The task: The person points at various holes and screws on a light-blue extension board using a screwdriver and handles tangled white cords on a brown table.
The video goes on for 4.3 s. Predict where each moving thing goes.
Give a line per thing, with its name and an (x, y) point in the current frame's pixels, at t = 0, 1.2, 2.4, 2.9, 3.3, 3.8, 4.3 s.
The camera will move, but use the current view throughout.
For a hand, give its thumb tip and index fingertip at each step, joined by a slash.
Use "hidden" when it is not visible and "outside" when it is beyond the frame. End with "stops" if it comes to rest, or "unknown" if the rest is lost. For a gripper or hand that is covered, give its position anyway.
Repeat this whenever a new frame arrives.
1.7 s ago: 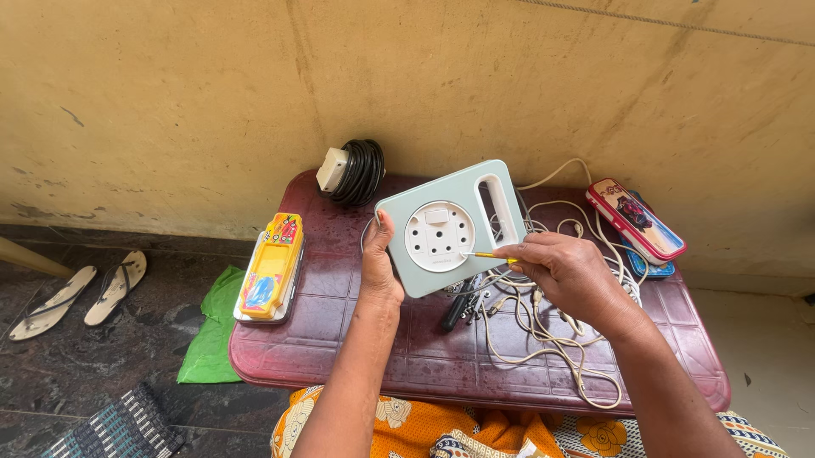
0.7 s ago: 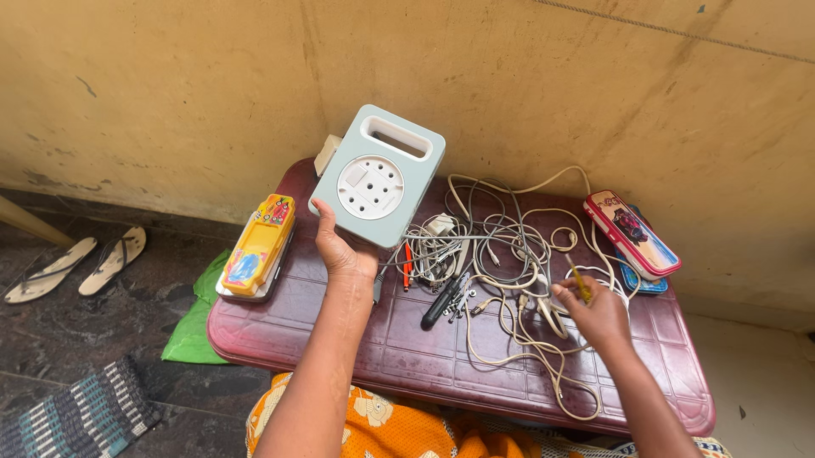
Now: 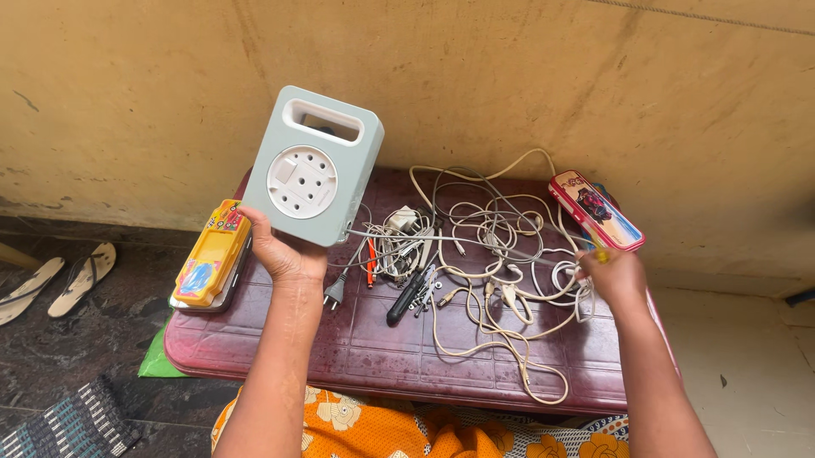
light-blue extension board: (312, 167) (466, 226) (366, 177) (430, 197) (452, 209) (468, 217) (459, 222)
yellow screwdriver: (597, 247) (525, 263) (512, 241) (484, 259) (469, 267) (485, 268) (526, 246)
grey extension cord with plug: (490, 243) (575, 259) (592, 220) stops
left hand: (239, 206)/(274, 172) (397, 248)/(425, 223) (352, 216)/(350, 192) (403, 230)/(407, 208) (422, 237)/(424, 218) (449, 249)/(440, 226) (429, 239)/(433, 228)
right hand: (578, 255)/(582, 263) (503, 270)/(497, 252) (510, 265)/(511, 239) (492, 276)/(488, 257) (480, 290)/(473, 268) (495, 289)/(480, 261) (520, 254)/(524, 233)

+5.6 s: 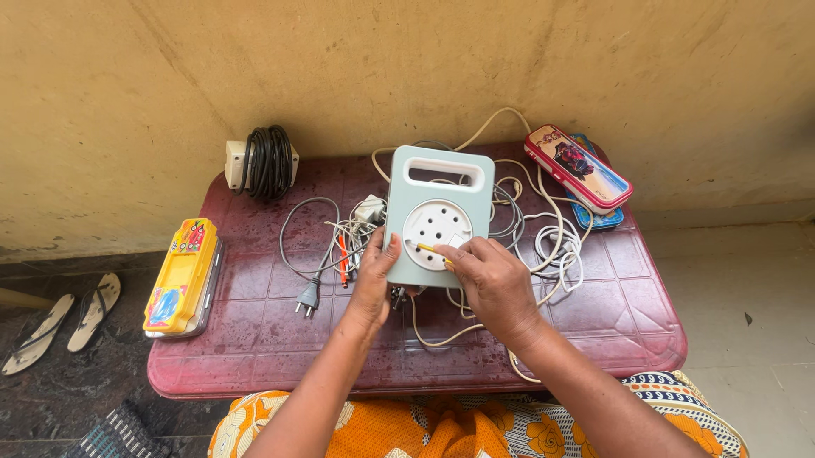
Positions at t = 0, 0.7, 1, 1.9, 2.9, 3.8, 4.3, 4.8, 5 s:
light-blue extension board: (439, 216) (367, 191) (378, 192) (434, 214) (403, 199) (398, 198) (351, 184) stops
yellow screwdriver: (442, 254) (503, 204) (453, 235) (466, 220) (441, 257) (458, 235) (482, 220) (556, 203) (516, 221)
left hand: (396, 234)/(404, 229) (367, 243)/(369, 209) (382, 254)/(377, 213) (439, 284)/(416, 229) (387, 262)/(375, 209) (391, 254)/(375, 211) (342, 235)/(341, 206) (328, 237)/(342, 213) (322, 246)/(343, 211)
right hand: (453, 267)/(437, 246) (505, 223)/(509, 193) (465, 259)/(459, 232) (485, 248)/(472, 218) (474, 267)/(445, 251) (467, 247)/(458, 230) (487, 238)/(483, 212) (523, 212)/(530, 207) (501, 241)/(511, 227)

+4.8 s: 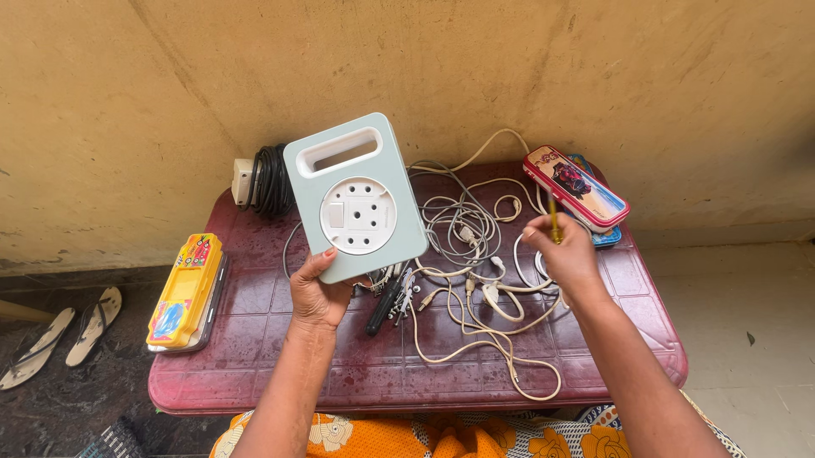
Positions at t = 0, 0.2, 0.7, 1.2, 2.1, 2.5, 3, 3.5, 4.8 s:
light-blue extension board: (354, 197) (358, 200) (339, 194) (308, 189) (269, 186) (348, 197) (405, 219) (425, 226) (411, 217)
yellow screwdriver: (555, 221) (516, 238) (480, 265) (569, 227) (561, 211) (526, 196) (425, 272) (430, 279) (482, 250)
grey extension cord with plug: (460, 225) (460, 225) (449, 229) (467, 224) (463, 222) (488, 229) stops
left hand: (333, 251)/(346, 228) (328, 260)/(347, 226) (310, 258)/(335, 225) (291, 243)/(306, 221) (261, 243)/(270, 219) (345, 259)/(328, 213) (389, 280)/(375, 227) (406, 287)/(394, 233) (381, 271)/(373, 224)
right hand: (523, 230)/(530, 225) (501, 257)/(511, 245) (481, 283)/(466, 265) (555, 206)/(556, 203) (544, 228)/(557, 216) (530, 219)/(531, 193) (443, 294)/(430, 276) (451, 303)/(432, 283) (493, 264)/(487, 246)

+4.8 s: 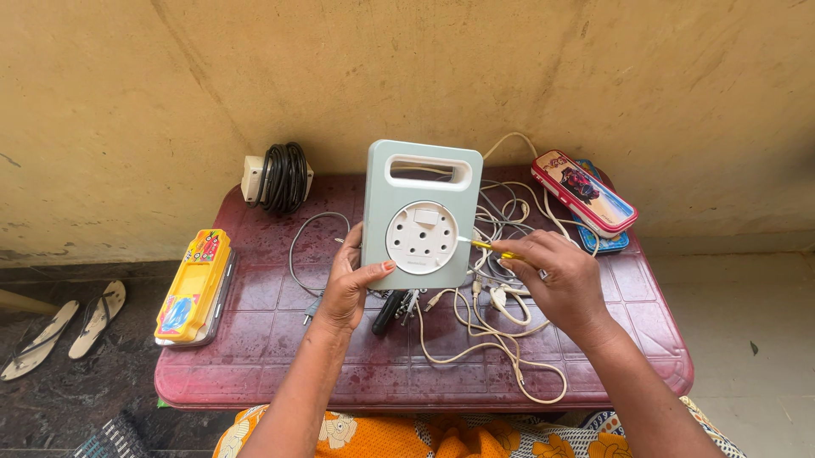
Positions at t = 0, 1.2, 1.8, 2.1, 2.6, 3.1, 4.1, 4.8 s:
light-blue extension board: (422, 215) (433, 222) (409, 212) (440, 227) (458, 242) (411, 218) (437, 225) (360, 193)
yellow screwdriver: (493, 248) (521, 229) (504, 246) (452, 266) (472, 251) (509, 247) (463, 277) (513, 240)
left hand: (391, 267)/(383, 221) (405, 260)/(408, 238) (403, 271)/(393, 227) (427, 293)/(408, 236) (455, 310)/(422, 242) (397, 281)/(381, 226) (428, 294)/(405, 232) (348, 267)/(360, 221)
right hand: (504, 263)/(497, 244) (520, 244)/(520, 225) (502, 262)/(500, 231) (469, 293)/(456, 265) (493, 277)/(477, 252) (507, 259)/(503, 236) (466, 285)/(458, 270) (491, 250)/(488, 242)

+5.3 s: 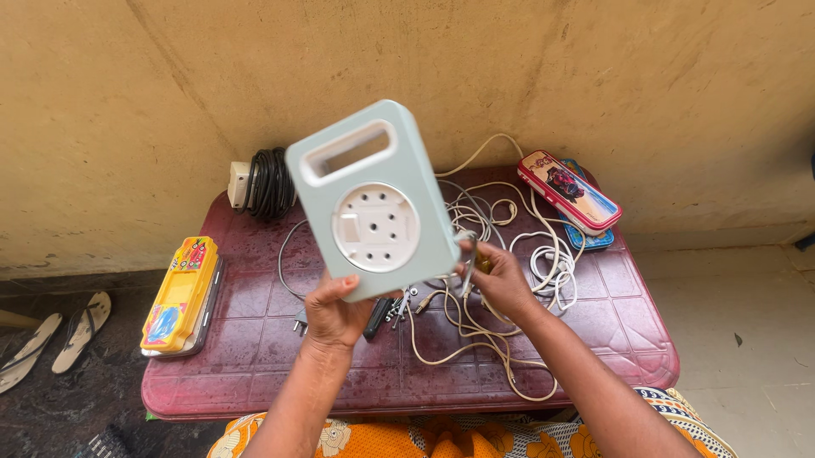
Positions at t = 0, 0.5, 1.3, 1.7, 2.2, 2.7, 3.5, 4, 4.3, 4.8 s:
light-blue extension board: (371, 201) (215, 187) (333, 205) (380, 216) (406, 225) (423, 228) (433, 233) (422, 236) stops
yellow screwdriver: (481, 262) (553, 217) (589, 215) (465, 236) (418, 277) (428, 277) (463, 255) (468, 267) (470, 270) (468, 280)
grey extension cord with plug: (470, 238) (455, 213) (491, 228) (507, 240) stops
left hand: (354, 281)/(368, 230) (235, 243)/(229, 213) (314, 264)/(307, 215) (356, 276)/(350, 226) (379, 284)/(374, 231) (407, 288)/(390, 233) (408, 286)/(393, 235) (385, 271)/(382, 231) stops
right hand: (453, 266)/(449, 243) (529, 227)/(528, 223) (590, 230)/(599, 201) (480, 255)/(472, 233) (438, 299)/(421, 280) (450, 301)/(426, 278) (466, 269)/(463, 242) (496, 276)/(474, 266) (499, 277)/(479, 269) (484, 287)/(472, 276)

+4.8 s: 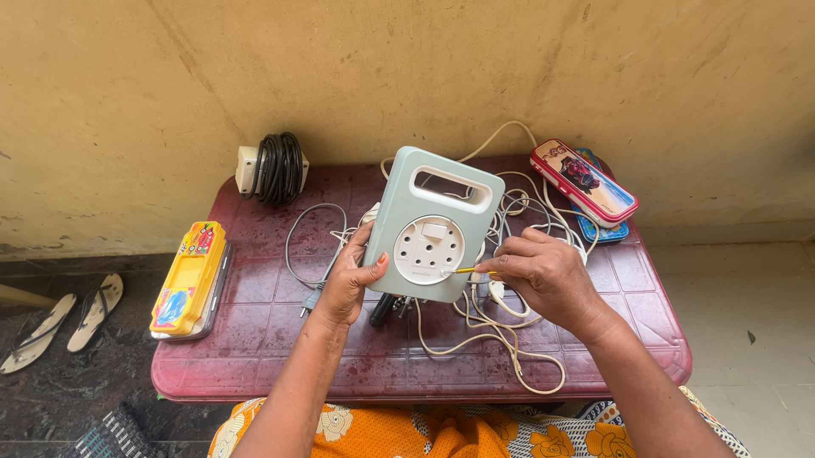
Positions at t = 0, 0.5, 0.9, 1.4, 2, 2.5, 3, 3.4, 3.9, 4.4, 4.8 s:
light-blue extension board: (433, 225) (451, 220) (404, 200) (439, 222) (454, 223) (415, 206) (435, 213) (449, 214) (380, 190) (400, 210) (330, 184)
yellow screwdriver: (476, 270) (465, 259) (568, 207) (460, 253) (488, 225) (455, 263) (462, 271) (467, 261) (568, 208) (506, 246) (528, 223)
left hand: (390, 259)/(387, 220) (426, 261)/(411, 222) (389, 247)/(392, 224) (418, 273)/(410, 232) (439, 280)/(420, 228) (393, 261)/(382, 213) (412, 272)/(396, 222) (443, 282)/(414, 224) (383, 261)/(379, 219) (373, 263)/(390, 227) (328, 234)/(316, 201)
right hand: (493, 277)/(480, 266) (472, 274)/(466, 254) (563, 219)/(565, 194) (475, 278)/(462, 249) (503, 254)/(494, 226) (470, 283)/(454, 256) (478, 288)/(459, 263) (467, 272)/(463, 249) (548, 214)/(547, 219) (479, 254)/(479, 250) (528, 239)/(529, 202)

